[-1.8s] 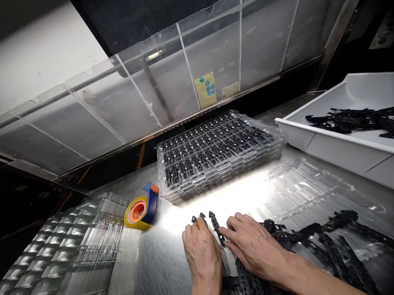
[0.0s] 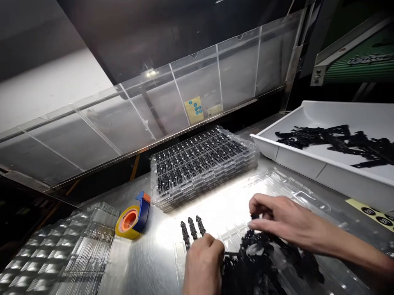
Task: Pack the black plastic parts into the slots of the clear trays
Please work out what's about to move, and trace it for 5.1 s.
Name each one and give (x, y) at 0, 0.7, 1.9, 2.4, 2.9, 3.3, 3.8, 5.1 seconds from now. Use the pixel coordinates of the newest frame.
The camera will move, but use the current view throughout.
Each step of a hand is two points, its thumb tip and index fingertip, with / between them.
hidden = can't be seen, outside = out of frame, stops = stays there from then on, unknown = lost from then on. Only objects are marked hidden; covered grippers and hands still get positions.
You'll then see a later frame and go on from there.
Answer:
black plastic strip: hidden (201, 223) (191, 225) (200, 225) (205, 224) (210, 223) (216, 222) (216, 222)
black plastic strip: hidden hidden (205, 228) (205, 228) (213, 219) (219, 213) (222, 216) (222, 216)
black plastic strip: (254, 216) (215, 209) (211, 222) (211, 222) (221, 216) (227, 212) stops
black plastic strip: hidden hidden hidden hidden hidden hidden (257, 239) (237, 202)
left hand: (213, 249)/(224, 254) (195, 219)/(199, 218) (192, 230)/(194, 220) (199, 231)/(201, 223) (216, 224)/(221, 219) (220, 225)/(225, 223) (241, 240)/(243, 236) (221, 210)/(223, 207)
right hand: (245, 220)/(252, 221) (225, 213)/(218, 215) (217, 226)/(210, 222) (237, 248)/(229, 236) (241, 228)/(236, 227) (234, 215)/(229, 221) (271, 244)/(269, 246) (245, 208)/(245, 214)

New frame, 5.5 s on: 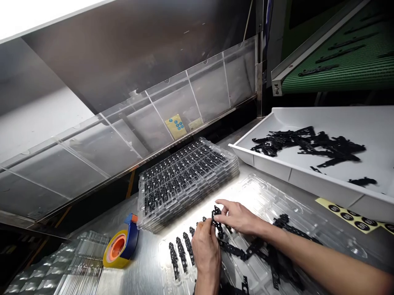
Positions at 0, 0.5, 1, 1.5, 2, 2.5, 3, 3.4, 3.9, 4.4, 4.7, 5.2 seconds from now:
black plastic strip: (218, 216) (217, 217) (215, 219) (216, 224) stops
black plastic strip: (217, 222) (224, 223) (219, 213) (221, 215) (223, 218) stops
black plastic strip: hidden (212, 221) (205, 230) (218, 222) (230, 212) stops
black plastic strip: hidden hidden hidden hidden (208, 222) (236, 207) (232, 205) (236, 209) stops
black plastic strip: hidden hidden hidden hidden hidden hidden hidden (235, 249) (229, 220) (238, 196) (239, 202) (243, 206)
black plastic strip: hidden hidden hidden hidden hidden hidden hidden (257, 245) (272, 248) (270, 198) (250, 198) (249, 200)
left hand: (209, 226)/(212, 218) (208, 227)/(211, 220) (199, 228)/(200, 222) (221, 227)/(221, 223) (209, 229)/(207, 222) (237, 230)/(237, 215) (221, 225)/(225, 217) (221, 246)/(230, 242) (229, 228)/(232, 229) (245, 195)/(243, 204) (240, 201)/(238, 203) (242, 205)/(244, 206)
right hand: (218, 216)/(215, 210) (218, 217)/(216, 218) (219, 224)/(220, 233) (220, 221)/(220, 221) (230, 212)/(225, 207) (234, 204)/(230, 205) (234, 206)/(231, 209) (272, 251)/(269, 248) (279, 245)/(279, 249) (265, 193)/(266, 198) (254, 197)/(240, 190) (270, 200)/(264, 200)

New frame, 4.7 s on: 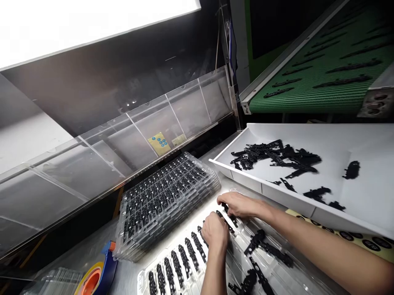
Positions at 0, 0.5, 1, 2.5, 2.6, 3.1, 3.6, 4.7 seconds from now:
black plastic strip: hidden (255, 244) (257, 243) (237, 208) (230, 210) stops
black plastic strip: hidden hidden (262, 229) (238, 200) (234, 205) stops
black plastic strip: hidden hidden hidden hidden hidden (269, 281) (261, 225) (249, 224)
black plastic strip: hidden hidden hidden hidden hidden outside (242, 236) hidden
left hand: (219, 218)/(218, 221) (220, 223)/(223, 223) (245, 247)/(245, 247) (239, 213)/(238, 209) (235, 231)/(236, 226) outside (238, 251)/(245, 246) unknown
right hand: (231, 213)/(219, 207) (243, 217)/(238, 216) (264, 230)/(266, 232) (246, 204)/(239, 207) (253, 219)/(247, 220) (263, 276)/(264, 275) (269, 228)/(259, 227) (250, 218)/(251, 228)

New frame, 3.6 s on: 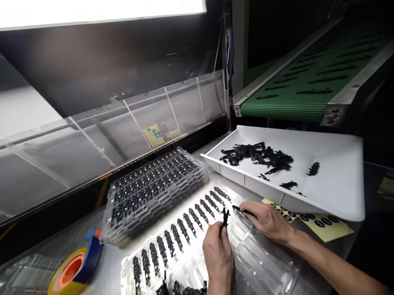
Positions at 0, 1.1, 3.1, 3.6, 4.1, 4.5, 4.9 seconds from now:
black plastic strip: (242, 211) (233, 209) (239, 211) stops
black plastic strip: (225, 218) hidden (233, 226) stops
bunch of black plastic strips: hidden (282, 159) (289, 168) outside hidden hidden hidden
black plastic strip: hidden hidden hidden (226, 270) (274, 229) (271, 235) (270, 236)
right hand: (248, 211)/(240, 211) (234, 204)/(233, 213) (270, 186)/(259, 180) (228, 265)/(217, 261) (272, 231)/(266, 229) (284, 237)/(272, 238) (284, 244)/(276, 246)

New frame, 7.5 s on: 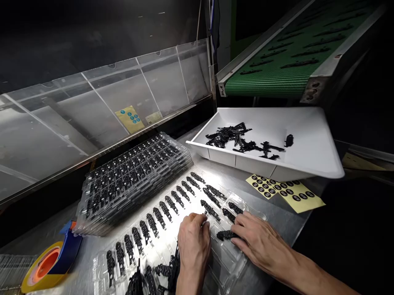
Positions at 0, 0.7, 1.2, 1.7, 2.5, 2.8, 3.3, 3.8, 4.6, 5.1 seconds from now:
black plastic strip: (216, 193) (216, 193) (216, 193) (209, 197) hidden hidden hidden (215, 196) stops
bunch of black plastic strips: hidden hidden hidden hidden hidden hidden hidden (181, 263) (155, 272) (165, 270)
black plastic strip: hidden hidden hidden hidden hidden hidden hidden hidden (176, 273) (189, 255)
left hand: (204, 223)/(209, 221) (207, 209)/(207, 207) (203, 207)/(206, 206) (202, 208)/(206, 207) (201, 209)/(205, 206) (202, 207)/(203, 203) (199, 206)/(202, 203) (178, 255)/(179, 242) (153, 263)/(150, 252) (153, 252)/(148, 244)
right hand: (236, 235)/(234, 238) (238, 231)/(241, 238) (237, 235)/(232, 241) (210, 194)/(205, 198) (208, 198)/(203, 201) (211, 200)/(202, 201) (219, 205)/(209, 203) (230, 223)/(222, 221) (198, 211)/(202, 218) (203, 244)/(201, 248)

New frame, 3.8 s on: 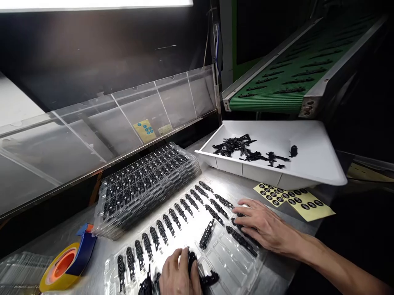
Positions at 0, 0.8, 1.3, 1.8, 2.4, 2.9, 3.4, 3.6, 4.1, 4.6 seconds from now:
bunch of black plastic strips: (192, 266) (169, 271) (179, 269) (173, 278) (191, 252) (177, 259) (176, 261) (182, 254) (187, 265) (192, 271)
black plastic strip: hidden (189, 273) (202, 252) (224, 241) (230, 237) hidden hidden hidden hidden hidden
black plastic strip: hidden hidden hidden hidden (204, 262) (203, 225) (195, 221) (196, 224) (199, 230) (199, 230)
black plastic strip: hidden hidden hidden hidden hidden hidden (181, 247) (188, 240) (219, 245) (218, 242)
left hand: (188, 258)/(189, 246) (168, 260)/(163, 252) (168, 250)/(161, 245) (162, 257)/(153, 252) (183, 236)/(175, 233) (165, 248)/(159, 244) (166, 248)/(160, 246) (175, 244)/(168, 240) (188, 262)/(178, 252) (193, 277)/(184, 264)
right hand: (239, 227)/(231, 225) (208, 216)/(211, 223) (216, 241)/(213, 247) (226, 243)/(219, 242) (211, 266)/(207, 263) (203, 224)/(198, 224) (197, 231)/(195, 229) (193, 240)/(190, 233) (224, 247)/(226, 255) (218, 251)/(216, 245)

